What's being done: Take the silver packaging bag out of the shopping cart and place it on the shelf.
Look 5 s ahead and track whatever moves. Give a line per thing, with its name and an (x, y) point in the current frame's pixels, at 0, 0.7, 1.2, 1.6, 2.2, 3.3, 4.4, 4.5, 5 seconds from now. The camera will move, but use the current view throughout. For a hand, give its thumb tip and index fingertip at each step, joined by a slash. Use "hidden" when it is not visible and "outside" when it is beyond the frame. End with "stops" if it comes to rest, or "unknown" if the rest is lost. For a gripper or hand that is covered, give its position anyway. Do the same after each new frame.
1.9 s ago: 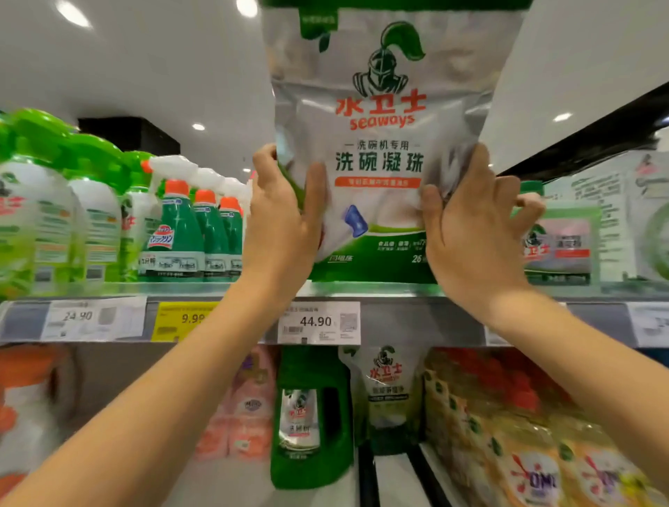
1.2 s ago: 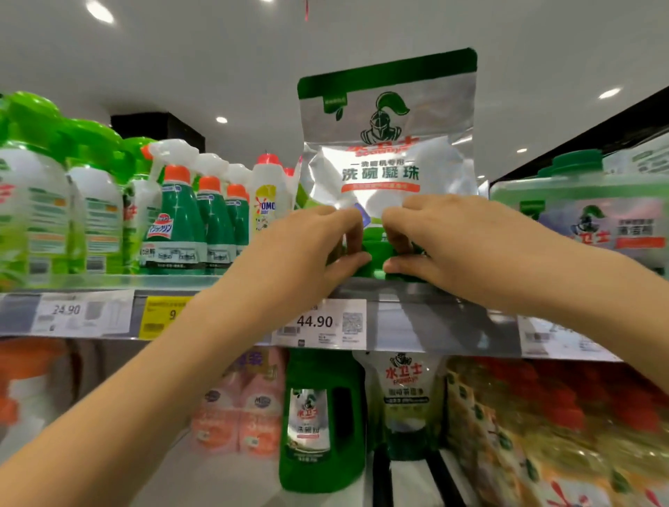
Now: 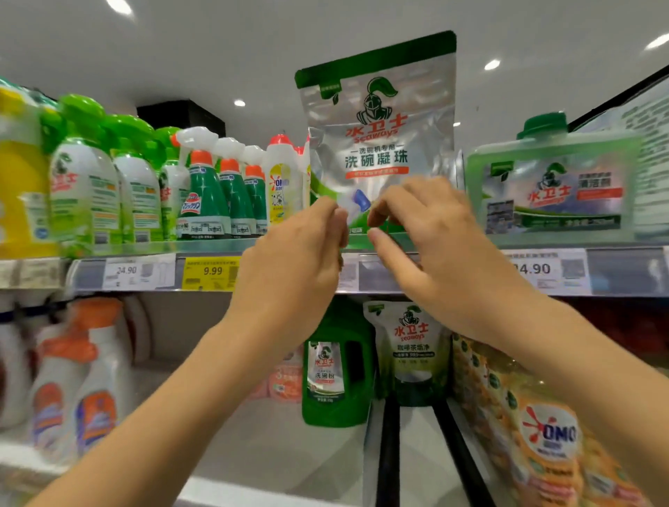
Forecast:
right hand: (371, 229)/(374, 227) outside unknown

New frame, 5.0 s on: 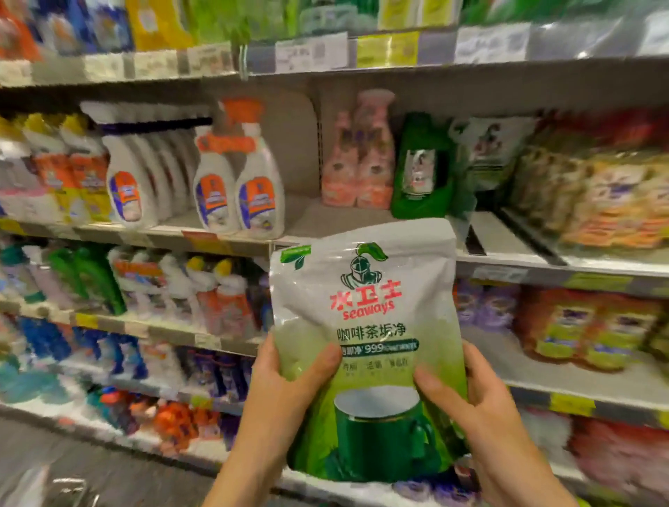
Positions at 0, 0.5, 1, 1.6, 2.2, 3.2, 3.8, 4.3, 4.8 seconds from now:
white and green pouch with mug picture: (368, 350) (460, 240) (527, 183) (534, 184) (527, 181) (500, 164) (510, 159) (521, 148) hidden
left hand: (340, 359)/(318, 323) (446, 244)/(421, 215) (509, 193)/(472, 178) (511, 205)/(464, 173) (505, 230)/(502, 233) (494, 212)/(488, 190) (503, 199)/(500, 188) (448, 237)/(452, 234) (197, 382)/(200, 365)
right hand: (415, 381)/(419, 342) (480, 272)/(506, 255) (540, 213)/(567, 188) (534, 228)/(577, 189) (516, 230)/(507, 215) (489, 217)/(498, 195) (502, 203)/(500, 190) (458, 233)/(458, 226) (228, 366)/(225, 365)

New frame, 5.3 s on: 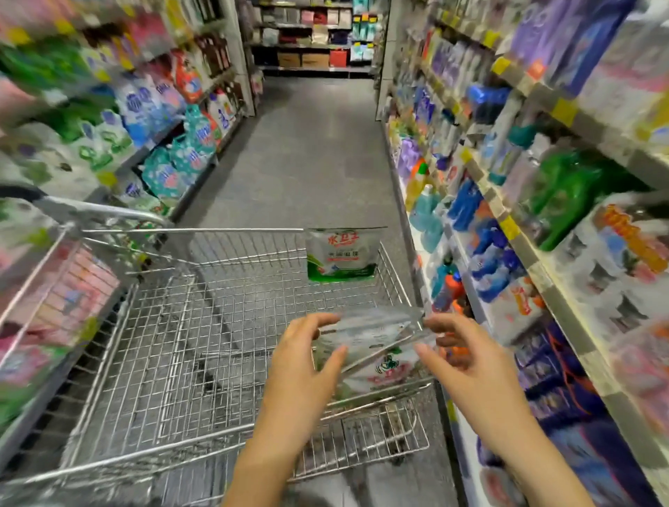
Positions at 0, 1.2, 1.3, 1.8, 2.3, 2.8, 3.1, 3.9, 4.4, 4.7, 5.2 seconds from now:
white and green pouch with mug picture: (371, 328) (335, 224) (322, 223) (309, 225) (337, 244) (527, 363) hidden hidden hidden hidden hidden
left hand: (351, 344)/(348, 315) (323, 277)/(314, 252) (306, 258)/(305, 254) (278, 227)/(288, 240) (295, 231)/(308, 239) (458, 313)/(467, 314) outside unknown
right hand: (411, 348)/(416, 326) (327, 208)/(323, 208) (322, 196)/(315, 201) (343, 221)/(333, 231) (384, 245)/(367, 246) (629, 404)/(580, 373) unknown

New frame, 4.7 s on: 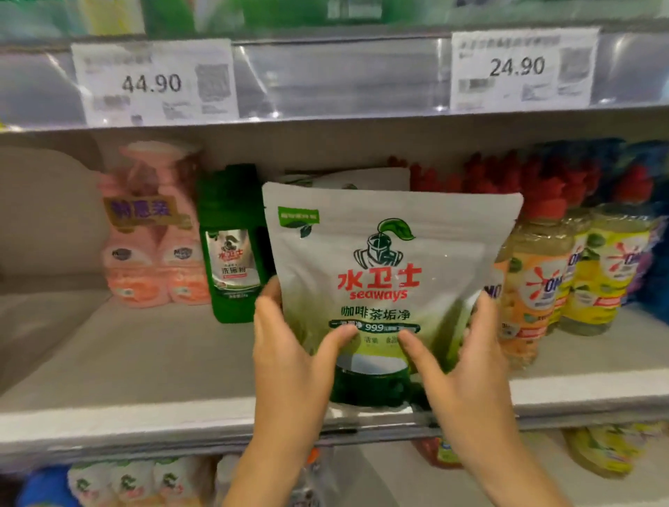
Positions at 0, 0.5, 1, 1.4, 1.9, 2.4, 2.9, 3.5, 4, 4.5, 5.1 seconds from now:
white and green pouch with mug picture: (382, 298) (372, 301) (360, 276) (355, 251) (354, 249) (359, 252) stops
left hand: (355, 326)/(294, 277) (376, 350)/(345, 287) (353, 346)/(353, 329) (349, 319)/(351, 299) (347, 315)/(349, 301) (275, 436)/(287, 437) unknown
right hand: (397, 332)/(445, 278) (374, 374)/(382, 350) (373, 351)/(355, 320) (361, 306)/(355, 295) (356, 301)/(355, 291) (285, 419)/(289, 428) outside unknown

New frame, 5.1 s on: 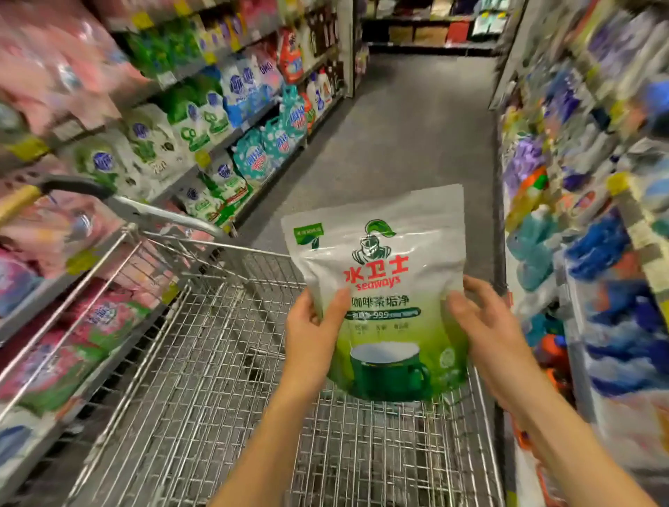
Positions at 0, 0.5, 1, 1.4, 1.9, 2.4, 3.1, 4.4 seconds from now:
white and green pouch with mug picture: (383, 298) (448, 488) hidden hidden hidden hidden hidden hidden
left hand: (350, 293)/(345, 284) (377, 438)/(382, 373) unknown
right hand: (452, 298)/(444, 278) outside/(576, 501) unknown

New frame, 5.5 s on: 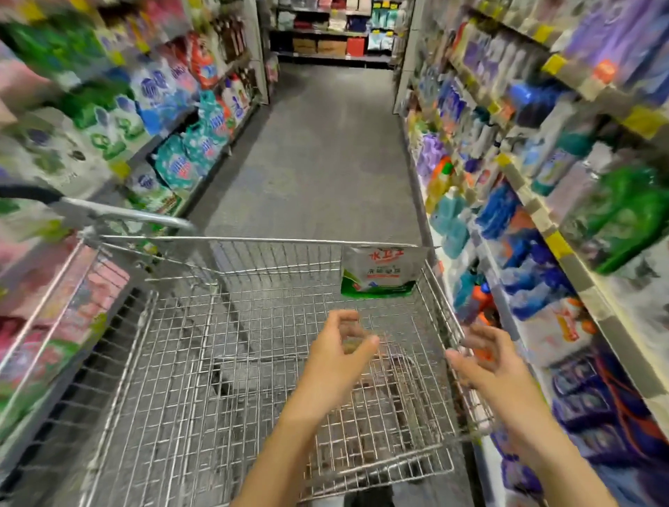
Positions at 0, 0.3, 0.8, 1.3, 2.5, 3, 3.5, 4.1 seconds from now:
silver dishwasher pod bag with green trim: (380, 271) (380, 271) (384, 267) (396, 269) hidden hidden hidden hidden
left hand: (377, 332)/(365, 310) (369, 273)/(345, 246) (352, 248)/(357, 245) (351, 222)/(362, 231) unknown
right hand: (445, 350)/(465, 324) (430, 279)/(447, 255) (414, 259)/(416, 257) (427, 273)/(421, 272) unknown

